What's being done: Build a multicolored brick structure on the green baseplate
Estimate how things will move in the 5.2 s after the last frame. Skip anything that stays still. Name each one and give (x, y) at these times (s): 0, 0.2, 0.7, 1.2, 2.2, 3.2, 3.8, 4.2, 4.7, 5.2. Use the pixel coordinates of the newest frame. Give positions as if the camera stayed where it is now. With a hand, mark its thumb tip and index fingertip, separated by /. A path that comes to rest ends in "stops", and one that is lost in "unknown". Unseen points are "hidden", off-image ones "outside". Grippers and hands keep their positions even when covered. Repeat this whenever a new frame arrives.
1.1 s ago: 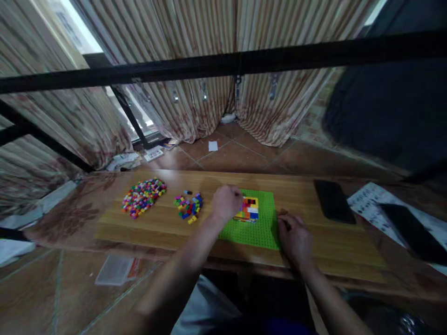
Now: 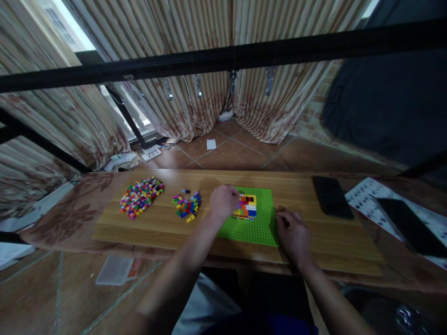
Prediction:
yellow brick: (189, 220) (189, 220) (189, 220) (189, 220) (188, 223) (233, 201) (238, 197) (239, 196) hidden hidden
left hand: (236, 196)/(240, 197) (238, 196)/(237, 196) (243, 197)/(239, 198) (243, 198)/(241, 198) (184, 228)/(184, 221) (231, 201)/(233, 200) (233, 198)/(239, 195) (234, 196)/(240, 194) (236, 197)/(243, 197) (238, 198)/(243, 196)

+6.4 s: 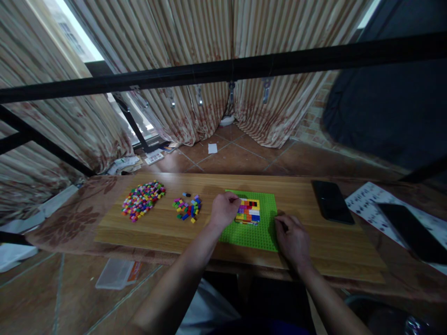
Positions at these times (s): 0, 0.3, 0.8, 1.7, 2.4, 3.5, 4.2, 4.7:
blue brick: hidden hidden hidden hidden hidden hidden (223, 206) (237, 204)
left hand: (238, 200)/(241, 203) (238, 201)/(241, 202) (238, 200)/(242, 203) (237, 200)/(240, 200) (215, 203)/(220, 203) (186, 220)/(190, 218) (225, 208)/(226, 207) (236, 202)/(239, 201)

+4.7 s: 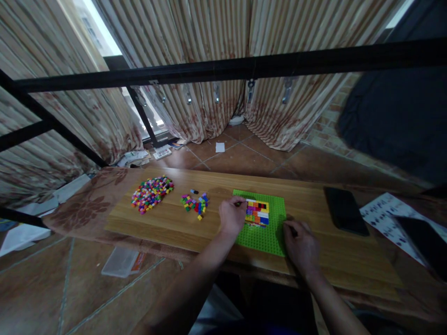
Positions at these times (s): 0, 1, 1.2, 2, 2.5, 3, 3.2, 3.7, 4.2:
left hand: (245, 203)/(247, 202) (245, 203)/(248, 201) (243, 203)/(247, 204) (244, 208)/(249, 205) (243, 208)/(251, 206) (245, 202)/(247, 202) (246, 204)/(247, 203) (239, 207)/(244, 206) (239, 218)/(244, 215)

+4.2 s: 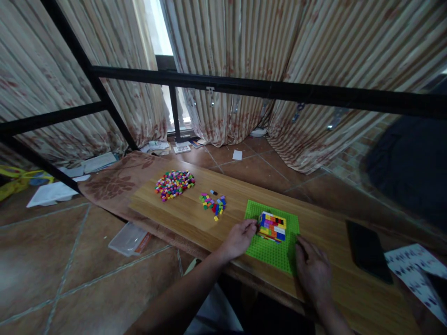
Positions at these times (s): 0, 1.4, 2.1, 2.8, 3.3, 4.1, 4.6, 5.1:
blue brick: hidden hidden hidden hidden hidden (254, 222) (277, 242) (281, 243)
left hand: (257, 227)/(261, 225) (219, 221)/(225, 217) (219, 217)/(225, 213) (218, 210)/(219, 204) (219, 207)/(223, 206) (255, 216)/(254, 218) (282, 241)/(278, 248) (282, 233)/(281, 244)
right hand: (298, 247)/(296, 238) (301, 249)/(299, 244) (301, 249)/(299, 243) (301, 249)/(299, 244) (301, 248)/(298, 243) (304, 247)/(299, 242) (282, 250)/(277, 240) (286, 248)/(280, 242)

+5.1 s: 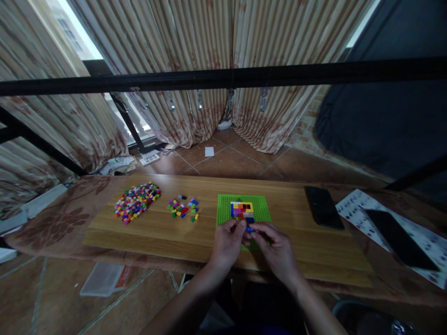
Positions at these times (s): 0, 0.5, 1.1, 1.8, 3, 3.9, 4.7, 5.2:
blue brick: (249, 230) (249, 214) stops
left hand: (247, 221)/(249, 231) (235, 208)/(234, 199) (247, 211)/(243, 201) (245, 210)/(239, 199) (189, 229)/(189, 218) (162, 223)/(165, 218) (179, 214)/(170, 201) (184, 201)/(186, 191)
right hand: (252, 234)/(248, 229) (254, 213)/(249, 212) (256, 209)/(253, 208) (258, 212)/(254, 213) (245, 237)/(243, 225) (199, 223)/(195, 226) (202, 219)/(197, 219) (197, 205)/(193, 205)

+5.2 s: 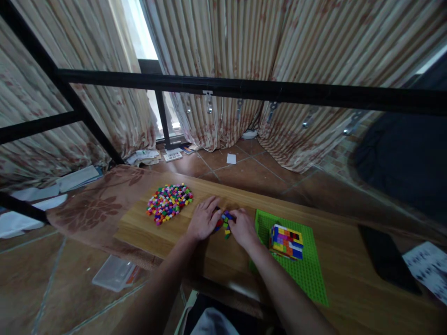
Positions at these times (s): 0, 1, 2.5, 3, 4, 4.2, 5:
blue brick: (230, 217) (305, 250) (296, 249) stops
left hand: (219, 212)/(221, 201) (238, 229)/(240, 221) (285, 237)/(286, 230) (208, 236)/(206, 228) (208, 240)/(213, 233) stops
right hand: (230, 219)/(226, 217) (316, 258)/(306, 253) (308, 245)/(304, 244) (323, 273)/(318, 270) (219, 235)/(215, 234) (226, 235)/(222, 233) (211, 217)/(208, 220)

